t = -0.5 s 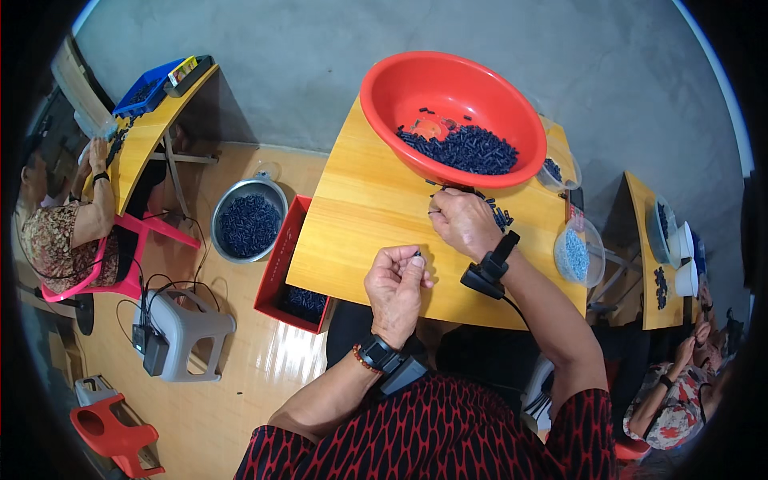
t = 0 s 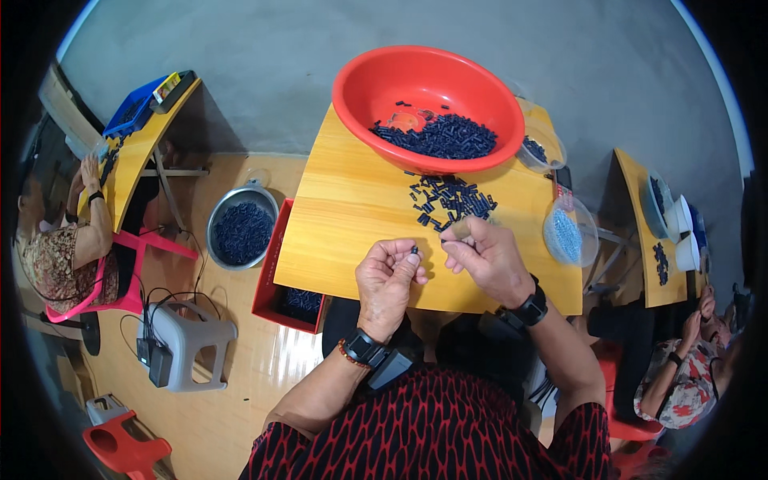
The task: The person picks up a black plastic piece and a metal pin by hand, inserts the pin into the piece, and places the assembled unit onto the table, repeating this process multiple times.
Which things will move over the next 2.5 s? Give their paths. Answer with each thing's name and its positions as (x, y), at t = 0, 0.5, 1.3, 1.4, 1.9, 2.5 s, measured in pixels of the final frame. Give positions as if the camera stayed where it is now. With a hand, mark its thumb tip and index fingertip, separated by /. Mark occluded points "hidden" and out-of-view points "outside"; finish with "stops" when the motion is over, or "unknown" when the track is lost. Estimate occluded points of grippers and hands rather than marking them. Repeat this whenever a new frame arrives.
small black plastic piece: (414, 250) (441, 268) (445, 271) stops
thin metal pin: (440, 241) (450, 264) (450, 266) (449, 268) hidden hidden
left hand: (416, 254)/(413, 246) (438, 272)/(437, 266) (443, 276)/(445, 269) stops
right hand: (451, 245)/(449, 241) (461, 264)/(460, 258) (458, 265)/(457, 263) (456, 268)/(455, 265) (455, 282)/(453, 279) (457, 289)/(457, 272)

